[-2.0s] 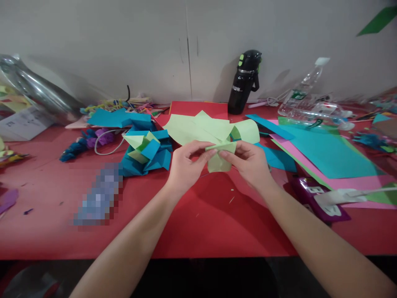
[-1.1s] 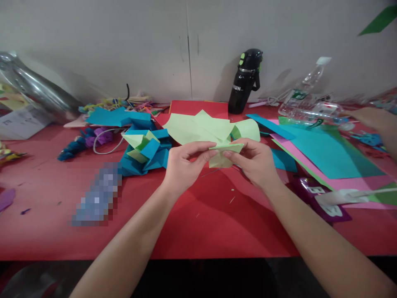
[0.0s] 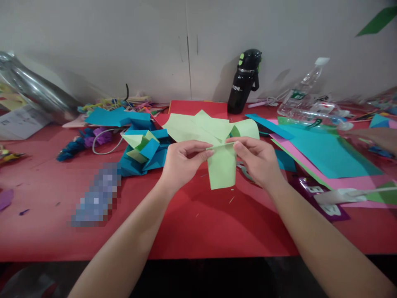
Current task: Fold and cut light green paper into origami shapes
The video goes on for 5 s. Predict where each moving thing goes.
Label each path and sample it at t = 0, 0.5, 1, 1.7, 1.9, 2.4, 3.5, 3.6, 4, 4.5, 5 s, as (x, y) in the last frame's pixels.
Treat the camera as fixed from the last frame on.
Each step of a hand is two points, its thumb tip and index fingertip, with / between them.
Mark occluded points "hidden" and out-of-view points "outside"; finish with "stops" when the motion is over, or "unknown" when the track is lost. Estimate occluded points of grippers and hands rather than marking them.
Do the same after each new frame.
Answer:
creased light green paper strip: (221, 166) (218, 162) (212, 151) (215, 170) (219, 180) (211, 171) (212, 165) (213, 172) (222, 177) (219, 176) (213, 163)
left hand: (216, 152)/(213, 148) (211, 148)/(207, 145) (201, 140)/(195, 136) (209, 159)/(210, 163) (214, 165)/(215, 170) (203, 157)/(204, 160) (202, 151)/(195, 160) (205, 156)/(201, 162) (212, 162)/(211, 170) (205, 157)/(209, 163) (198, 149)/(200, 156)
right hand: (233, 145)/(228, 146) (224, 152)/(237, 166) (221, 154)/(233, 164) (225, 157)/(226, 163) (219, 165)/(218, 171) (219, 160)/(223, 166) (220, 154)/(221, 161) (216, 160)/(216, 162) (219, 155)/(221, 161) (219, 155)/(226, 162) (218, 156)/(220, 160)

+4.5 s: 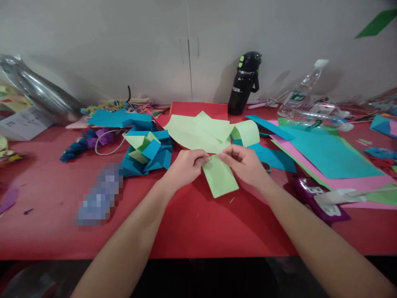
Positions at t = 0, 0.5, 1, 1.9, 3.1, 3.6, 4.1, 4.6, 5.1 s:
creased light green paper strip: (220, 176) (213, 164) (209, 155) (215, 174) (206, 158) (207, 157) (216, 151) (222, 148) (228, 143)
left hand: (206, 158)/(210, 164) (198, 150)/(200, 156) (191, 145)/(193, 151) (209, 153)/(206, 163) (196, 143)/(194, 154) (195, 134)/(200, 144) (203, 157)/(203, 144) (216, 162)/(198, 128) (206, 162)/(201, 144)
right hand: (219, 155)/(226, 162) (218, 157)/(220, 160) (221, 154)/(227, 163) (215, 161)/(225, 170) (210, 182)/(207, 149) (221, 154)/(217, 156) (228, 147)/(228, 148) (232, 150)/(235, 141) (246, 139)/(242, 135)

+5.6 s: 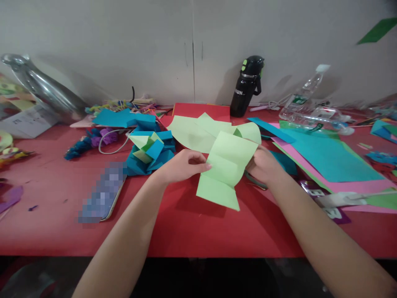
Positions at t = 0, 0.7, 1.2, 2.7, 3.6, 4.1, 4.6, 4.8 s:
creased light green paper strip: (226, 167) (218, 163) (215, 170) (234, 200) (211, 188) (223, 182) (213, 199) (214, 199)
left hand: (212, 167)/(208, 171) (215, 156)/(213, 151) (213, 157)/(211, 149) (228, 169)/(228, 170) (201, 151)/(204, 147) (197, 174)/(201, 173) (216, 173)/(214, 168) (208, 169)/(209, 171)
right hand: (238, 147)/(235, 141) (228, 150)/(226, 149) (230, 148)/(225, 144) (224, 160)/(225, 167) (226, 188)/(214, 153) (234, 161)/(226, 153) (220, 169)/(216, 152) (224, 175)/(219, 149)

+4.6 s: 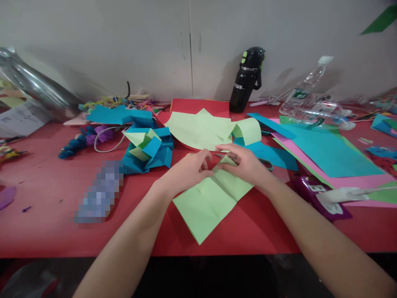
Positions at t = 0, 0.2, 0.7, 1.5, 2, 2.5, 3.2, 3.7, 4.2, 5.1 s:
creased light green paper strip: (212, 196) (213, 197) (212, 195) (213, 196) (213, 193) (215, 178) (216, 178) (213, 176) (215, 178) (214, 183)
left hand: (215, 171)/(213, 165) (207, 167)/(208, 169) (212, 190)/(205, 181) (209, 182)/(204, 175) (203, 175)/(201, 155) (203, 145)/(198, 156) (196, 136)/(203, 140) (203, 136)/(205, 140) (206, 138)/(208, 137) (203, 135)/(207, 139)
right hand: (219, 166)/(215, 148) (224, 172)/(218, 146) (227, 181)/(218, 154) (220, 175)/(217, 172) (218, 171)/(220, 177) (220, 156)/(216, 152) (226, 163)/(205, 153) (216, 171)/(204, 162) (214, 158)/(213, 153) (215, 156)/(208, 152)

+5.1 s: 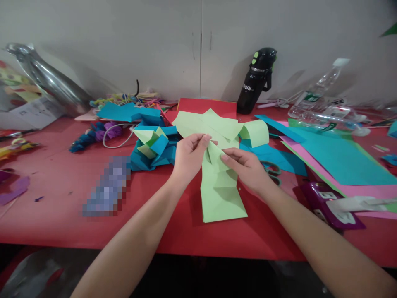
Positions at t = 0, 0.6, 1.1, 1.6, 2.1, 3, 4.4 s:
creased light green paper strip: (221, 184) (222, 186) (229, 191) (243, 189) (237, 193) stops
left hand: (212, 135)/(215, 138) (209, 134)/(213, 141) (215, 147)/(212, 150) (206, 160)/(204, 165) (206, 166)/(204, 172) (205, 170)/(201, 174) (204, 160)/(203, 163)
right hand: (222, 156)/(216, 152) (222, 156)/(215, 154) (223, 159)/(219, 161) (229, 164)/(227, 159) (231, 166)/(224, 162) (229, 164)/(224, 167) (234, 162)/(232, 167)

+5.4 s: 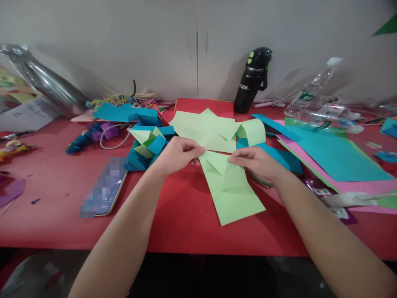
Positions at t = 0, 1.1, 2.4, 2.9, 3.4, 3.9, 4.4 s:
creased light green paper strip: (230, 188) (241, 213) (218, 185) (219, 185) (234, 208) (228, 194) (236, 206)
left hand: (208, 151)/(205, 158) (224, 164)/(218, 173) (197, 146)/(196, 152) (199, 146)/(196, 153) (221, 160)/(215, 170) (206, 156)/(205, 163) (210, 178)/(210, 180)
right hand: (229, 159)/(229, 164) (219, 170)/(226, 175) (223, 158)/(229, 166) (228, 159)/(229, 166) (219, 168)/(226, 176) (224, 162)/(227, 170) (221, 173)/(225, 177)

